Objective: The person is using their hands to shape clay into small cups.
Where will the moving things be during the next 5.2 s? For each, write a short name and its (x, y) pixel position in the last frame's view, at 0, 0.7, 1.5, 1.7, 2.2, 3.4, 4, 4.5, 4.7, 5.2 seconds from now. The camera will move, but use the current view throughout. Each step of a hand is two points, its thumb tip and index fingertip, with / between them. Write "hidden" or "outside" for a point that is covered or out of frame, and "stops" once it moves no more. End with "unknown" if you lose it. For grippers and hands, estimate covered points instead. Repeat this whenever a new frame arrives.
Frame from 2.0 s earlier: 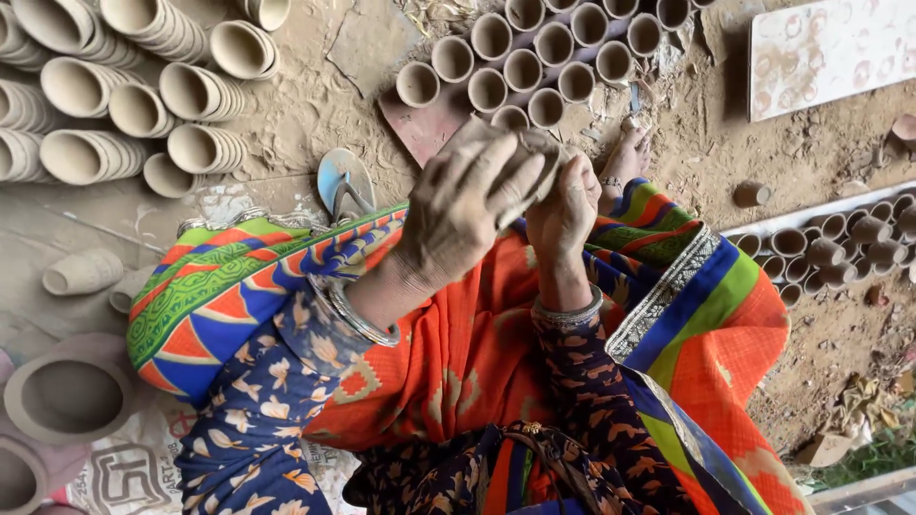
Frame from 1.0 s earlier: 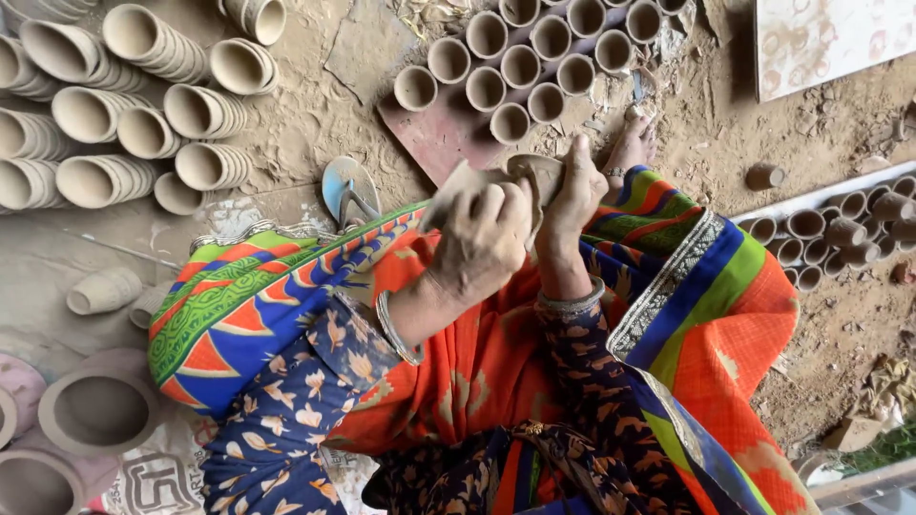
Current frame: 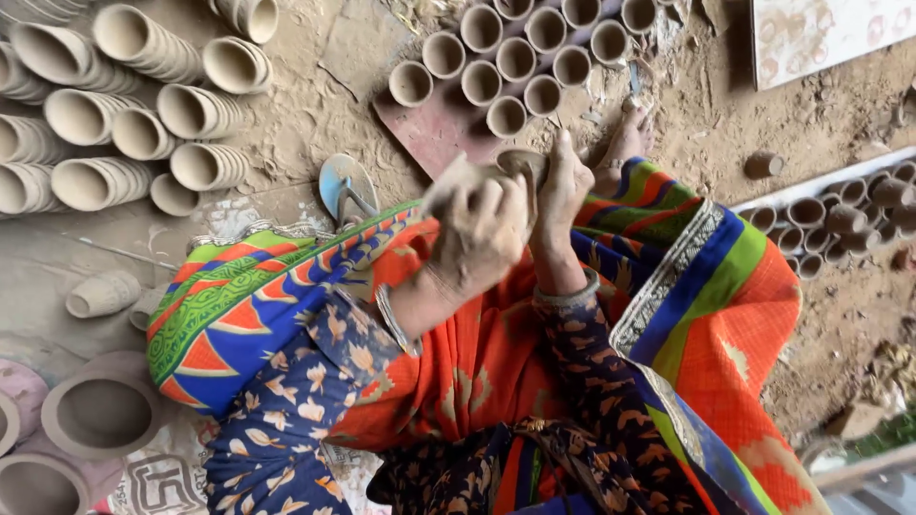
small patterned clay cup: (522, 170) hidden hidden (493, 216) (547, 194) (567, 186) (568, 178) (571, 166) (563, 176) (562, 170)
dusty piece of sandpaper: (451, 183) (496, 203) (513, 189) (459, 88) (442, 122) (516, 175) (503, 161) (482, 182) (468, 169) (476, 188)
left hand: (521, 200)/(514, 167) (534, 216)/(546, 153) (555, 190)/(559, 127) (490, 90)/(481, 33) (489, 118)/(486, 68) (529, 173)/(548, 117) (557, 212)/(566, 166) (549, 205)/(549, 160) (542, 193)/(538, 145) (545, 205)/(535, 159)
right hand: (565, 132)/(547, 165) (566, 147)/(544, 166) (583, 185)/(551, 162) (539, 172)/(513, 207) (599, 153)/(565, 171) (636, 153)/(602, 183) (609, 151)/(584, 154) (614, 142)/(637, 113) (605, 145)/(640, 115) (605, 139)/(627, 109)

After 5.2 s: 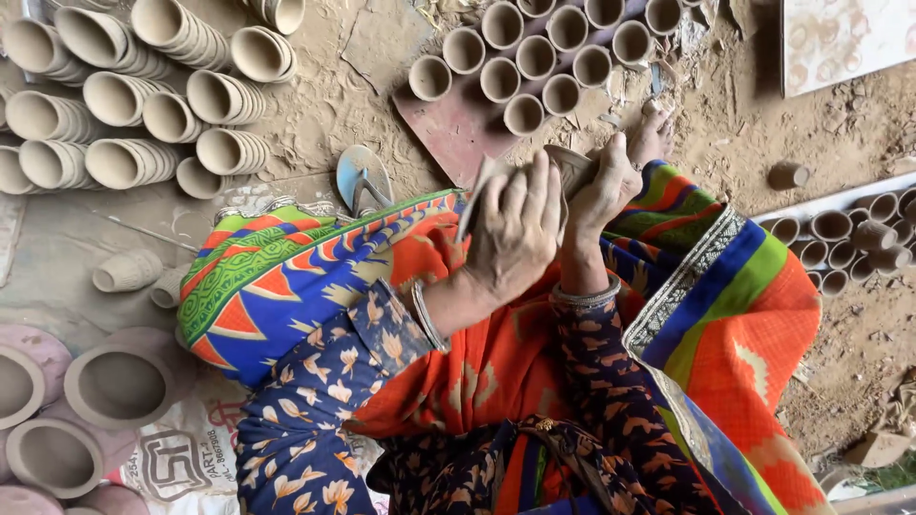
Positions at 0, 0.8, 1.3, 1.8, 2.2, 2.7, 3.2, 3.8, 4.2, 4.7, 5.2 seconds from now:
small patterned clay cup: (572, 172) (565, 161) (560, 186) (598, 188) (623, 187) (581, 194) (595, 199) (579, 186) (570, 178) (543, 146) (525, 156)
dusty piece of sandpaper: (484, 186) (479, 181) (496, 175) (514, 167) (536, 178) (506, 157) (502, 133) (539, 196) (526, 167) (505, 120) (491, 113)
left hand: (553, 203)/(542, 157) (550, 195)/(539, 153) (491, 147)/(502, 85) (588, 208)/(604, 166) (600, 205)/(617, 169) (562, 179)/(578, 145) (527, 133)/(541, 86) (589, 210)/(604, 149) (519, 129)/(534, 81) (484, 122)/(522, 66) (532, 144)/(550, 109)
right hand: (616, 140)/(639, 110) (605, 135)/(596, 142) (626, 152)/(601, 169) (645, 163)/(654, 148) (669, 161)/(698, 118) (636, 173)/(611, 179) (649, 163)/(634, 170) (597, 160)/(578, 142) (611, 149)/(586, 145) (562, 180)/(554, 146) (510, 187)/(509, 159)

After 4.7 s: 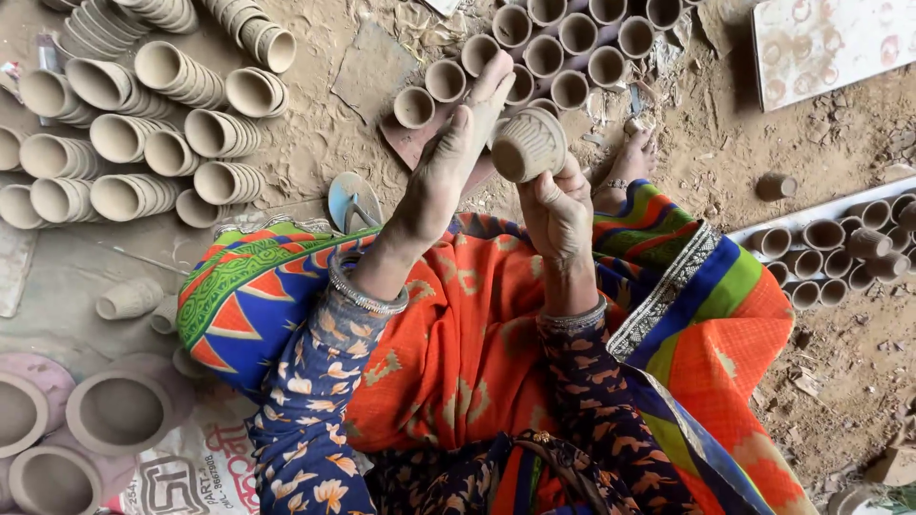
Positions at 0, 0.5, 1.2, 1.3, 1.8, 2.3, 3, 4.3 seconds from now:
small patterned clay cup: (528, 146) (512, 157) (491, 171) (498, 162) (514, 155) (529, 148) (512, 158) hidden
dusty piece of sandpaper: (488, 117) (477, 114) (466, 111) (466, 108) (451, 171) hidden hidden hidden
left hand: (467, 118)/(502, 68) (517, 142)/(532, 108) (454, 71)/(483, 45) (443, 71)/(479, 42) (527, 165)/(517, 106) (516, 121)/(508, 70) (469, 134)/(489, 73) (523, 160)/(528, 111)
right hand: (548, 177)/(539, 146) (499, 188)/(497, 160) (508, 201)/(502, 183) (510, 196)/(504, 176) (509, 184)/(508, 153) (522, 177)/(515, 163) (514, 191)/(510, 157) (496, 206)/(494, 201)

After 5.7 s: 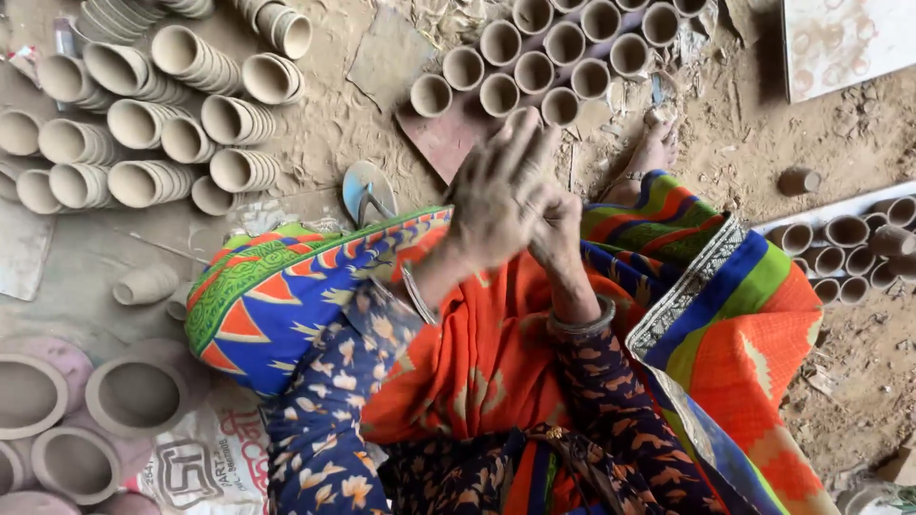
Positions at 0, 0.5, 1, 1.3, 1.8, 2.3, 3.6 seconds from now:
small patterned clay cup: hidden (528, 191) (517, 186) (510, 183) (531, 173) (551, 163) (545, 131)
dusty piece of sandpaper: hidden hidden hidden (514, 136) (482, 152) (449, 169) (465, 165)
left hand: (541, 166)/(537, 105) (548, 150)/(554, 90) (535, 172)/(533, 113) (488, 117)/(523, 95) (538, 168)/(541, 115) (533, 179)/(534, 115) (544, 173)/(541, 103)
right hand: (512, 201)/(516, 203) (519, 207)/(515, 190) (514, 204)/(513, 195) (512, 223)/(510, 198) (509, 214)/(518, 214) (537, 196)/(540, 174) (541, 180)/(539, 159)

